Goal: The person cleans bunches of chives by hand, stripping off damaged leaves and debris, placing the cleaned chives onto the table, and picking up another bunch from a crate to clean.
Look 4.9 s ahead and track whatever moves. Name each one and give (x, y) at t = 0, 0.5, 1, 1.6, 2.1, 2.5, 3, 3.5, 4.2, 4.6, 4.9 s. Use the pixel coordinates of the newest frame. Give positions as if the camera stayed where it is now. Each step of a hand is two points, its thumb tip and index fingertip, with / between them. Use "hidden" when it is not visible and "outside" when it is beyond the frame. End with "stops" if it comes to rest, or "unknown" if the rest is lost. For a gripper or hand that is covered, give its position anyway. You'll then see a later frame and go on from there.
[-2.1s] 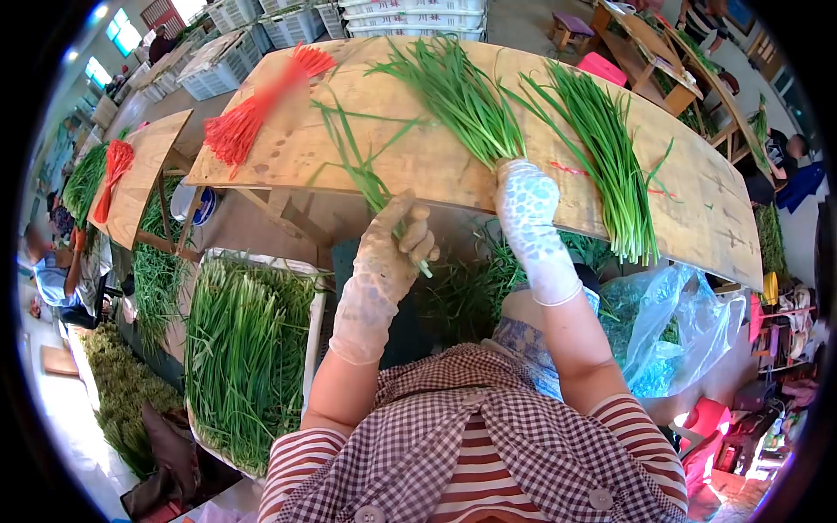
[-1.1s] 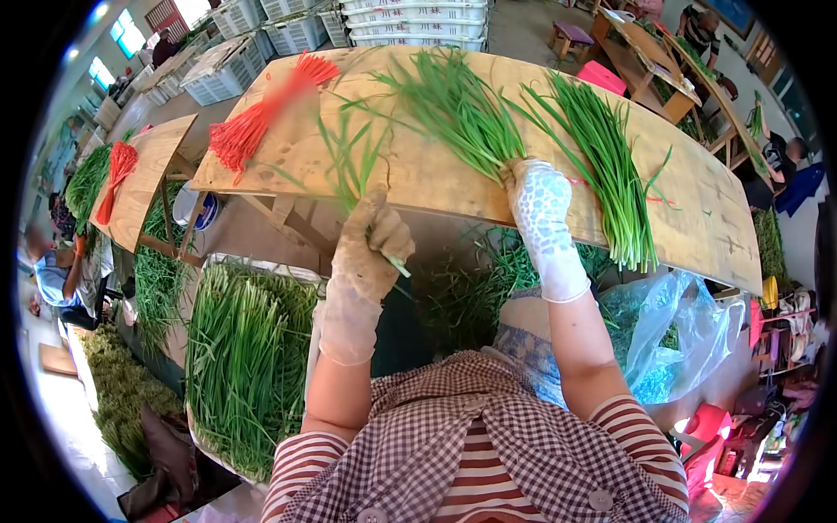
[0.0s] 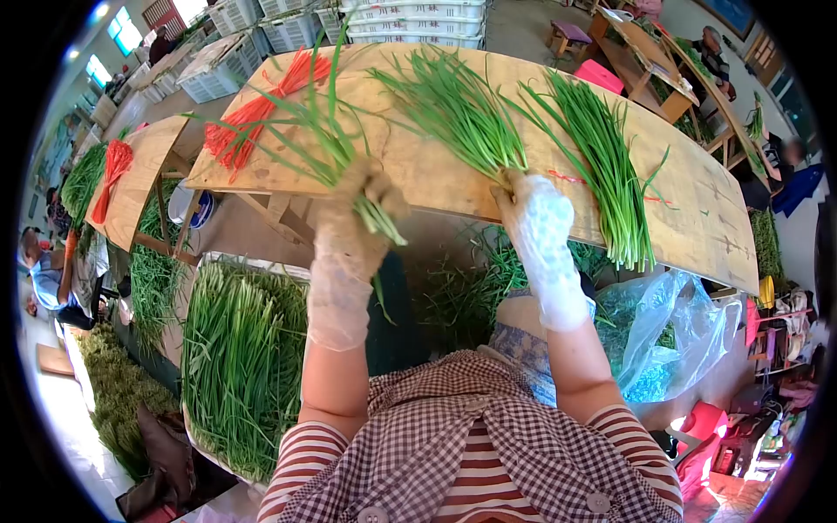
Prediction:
bunch of green chives: (337, 157) (392, 187) (359, 184) (370, 183) (388, 174) (405, 173) (384, 152) (410, 167) (415, 160) (428, 172) (421, 168)
left hand: (360, 157)/(372, 173) (431, 209)/(436, 218) (398, 198)/(401, 208) (406, 195)/(407, 203) (424, 195)/(428, 199) (437, 212)/(438, 209) (421, 186)/(420, 180) (450, 209)/(450, 208) (444, 199)/(447, 199) (460, 210)/(453, 206) (455, 205)/(449, 198)
right hand: (499, 190)/(510, 189) (454, 243)/(450, 251) (487, 282)/(490, 278) (461, 267)/(460, 261) (488, 198)/(495, 200) (484, 193)/(496, 190) (512, 164)/(523, 172) (520, 187)/(524, 195) (522, 177)/(533, 177) (477, 238)/(483, 232) (488, 234)/(489, 233)

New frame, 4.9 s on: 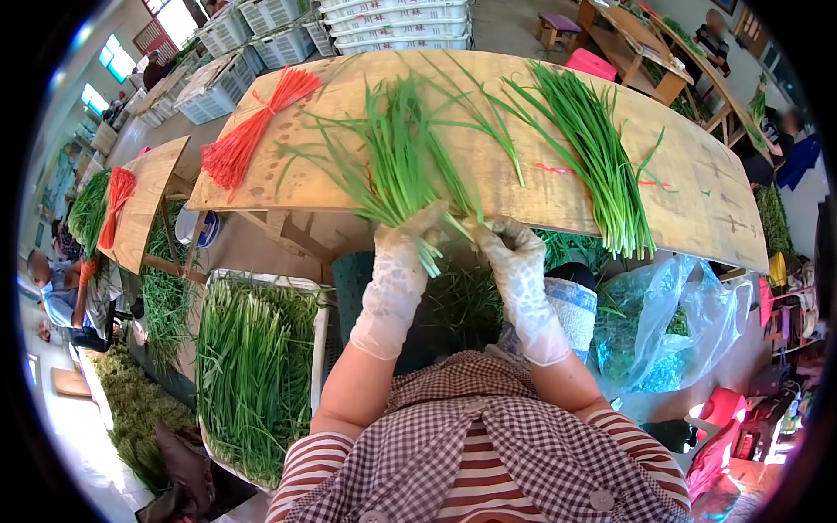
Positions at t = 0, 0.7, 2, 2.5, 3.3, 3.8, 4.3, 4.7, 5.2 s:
bunch of green chives: (400, 174) (375, 154) (388, 180) (406, 186) (418, 161) (430, 164) (448, 193) (419, 134) (461, 89)
left hand: (436, 208)/(431, 202) (364, 193)/(385, 186) (423, 220)/(422, 217) (445, 223)/(440, 212) (459, 200)/(463, 196) (481, 204)/(489, 194) (486, 283)/(478, 267) (465, 169)/(456, 144) (486, 130)/(495, 129)
right hand: (471, 233)/(473, 232) (411, 252)/(404, 252) (488, 223)/(493, 206) (464, 245)/(471, 236) (510, 186)/(521, 188) (493, 249)/(500, 202) (441, 296)/(454, 263) (441, 237)/(456, 194) (490, 163)/(509, 137)

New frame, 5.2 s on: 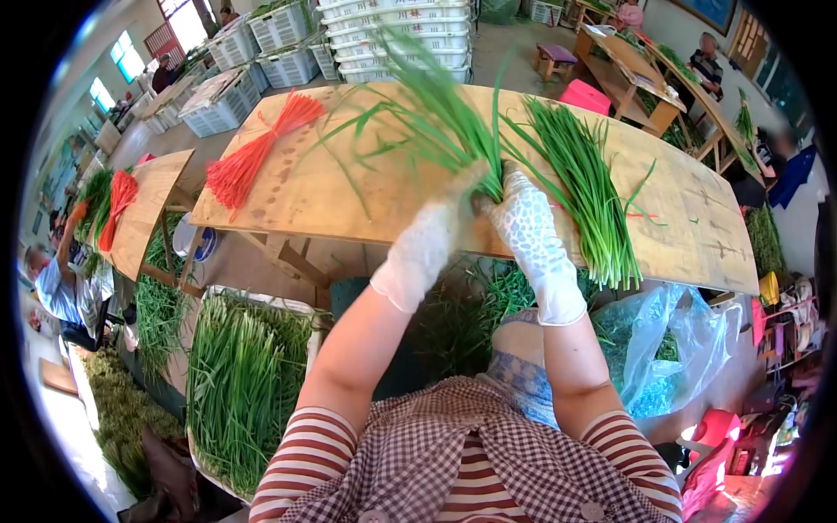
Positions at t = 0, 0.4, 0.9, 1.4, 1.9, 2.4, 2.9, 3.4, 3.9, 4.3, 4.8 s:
bunch of green chives: (458, 128) (457, 169) (452, 179) (451, 187) (455, 210) (485, 233) (533, 356) (652, 226) (616, 183) (606, 204) hidden
left hand: (480, 168)/(488, 167) (483, 184)/(501, 184) (480, 216)/(498, 211) (476, 225)/(486, 220) (490, 283)/(491, 270) (478, 325)/(488, 328) (375, 285)/(378, 279) (478, 346)/(480, 344) (461, 338)/(462, 335) (434, 310)/(436, 307) (392, 267)/(385, 257)
right hand: (483, 200)/(501, 175) (565, 256)/(571, 223) (499, 247)/(502, 237) (501, 258)/(505, 249) (504, 257)/(515, 243) (492, 301)/(488, 284) (574, 406)/(568, 385) (648, 279)/(640, 252) (611, 221)/(615, 216) (630, 231)/(644, 221) (471, 279)/(477, 280)

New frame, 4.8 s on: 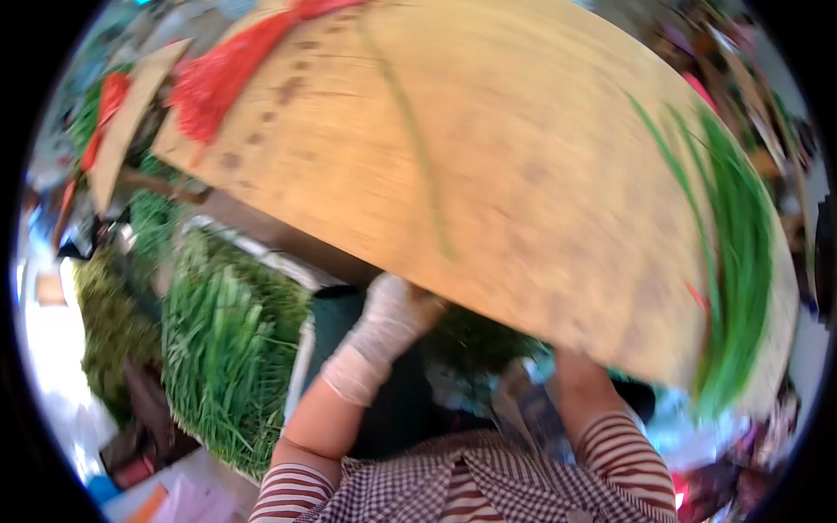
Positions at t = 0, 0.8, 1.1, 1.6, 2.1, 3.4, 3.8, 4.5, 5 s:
left hand: (449, 284)/(441, 260) (428, 287)/(425, 264) (443, 278)/(436, 262) (382, 339)/(360, 306) (503, 481)/(521, 468) (348, 422)/(348, 423) (348, 418)/(348, 417) (246, 406)/(206, 383) (217, 368)/(207, 349)
right hand: (532, 279)/(537, 281) (492, 263)/(499, 265) (479, 368)/(488, 360) unknown

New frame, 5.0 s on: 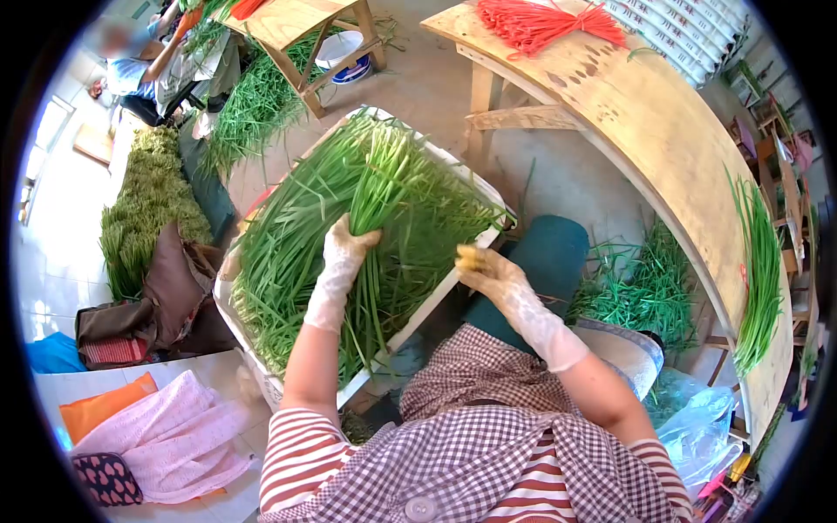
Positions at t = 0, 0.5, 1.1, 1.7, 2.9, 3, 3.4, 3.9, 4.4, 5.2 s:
thick bunch of green chives: (370, 229) (406, 247) (417, 248) (424, 256) hidden (783, 137) (685, 261) (705, 288) (783, 136) hidden
left hand: (379, 235)/(365, 217) (402, 229)/(376, 202) (405, 209)/(403, 199) (420, 221)/(428, 203) (442, 328)/(446, 300) (546, 337)/(559, 303) (642, 256)/(693, 275) (687, 255)/(706, 263) (787, 184)/(787, 137) unknown
right hand: (463, 273)/(463, 253) (443, 203)/(439, 206) (428, 188)/(439, 178) (441, 198)/(455, 176) unknown

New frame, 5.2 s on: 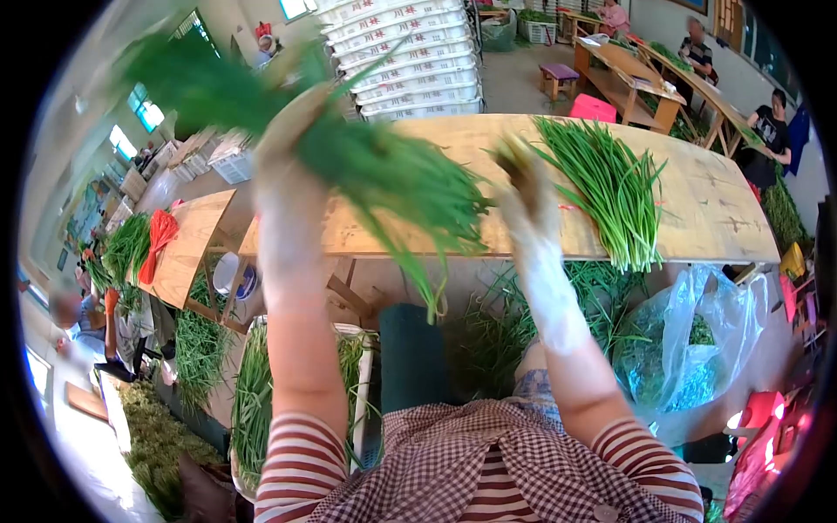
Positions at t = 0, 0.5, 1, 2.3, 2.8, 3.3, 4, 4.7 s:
thick bunch of green chives: (347, 150) (416, 335) (446, 351) (419, 357) (427, 362) (429, 365) (425, 370) (427, 379)
left hand: (312, 106)/(334, 91) (366, 285)/(380, 281) (360, 343)/(368, 334) (333, 331)/(343, 351) (346, 328)/(355, 345) (347, 340)/(356, 353) (337, 361)/(348, 370) (338, 362)/(350, 371)
right hand: (479, 201)/(499, 152) (502, 366)/(502, 340) (530, 357)/(536, 341) (523, 329)/(525, 316) (503, 341)/(504, 323) (539, 324)/(540, 318) (560, 325)/(559, 317) (581, 322)/(582, 314)

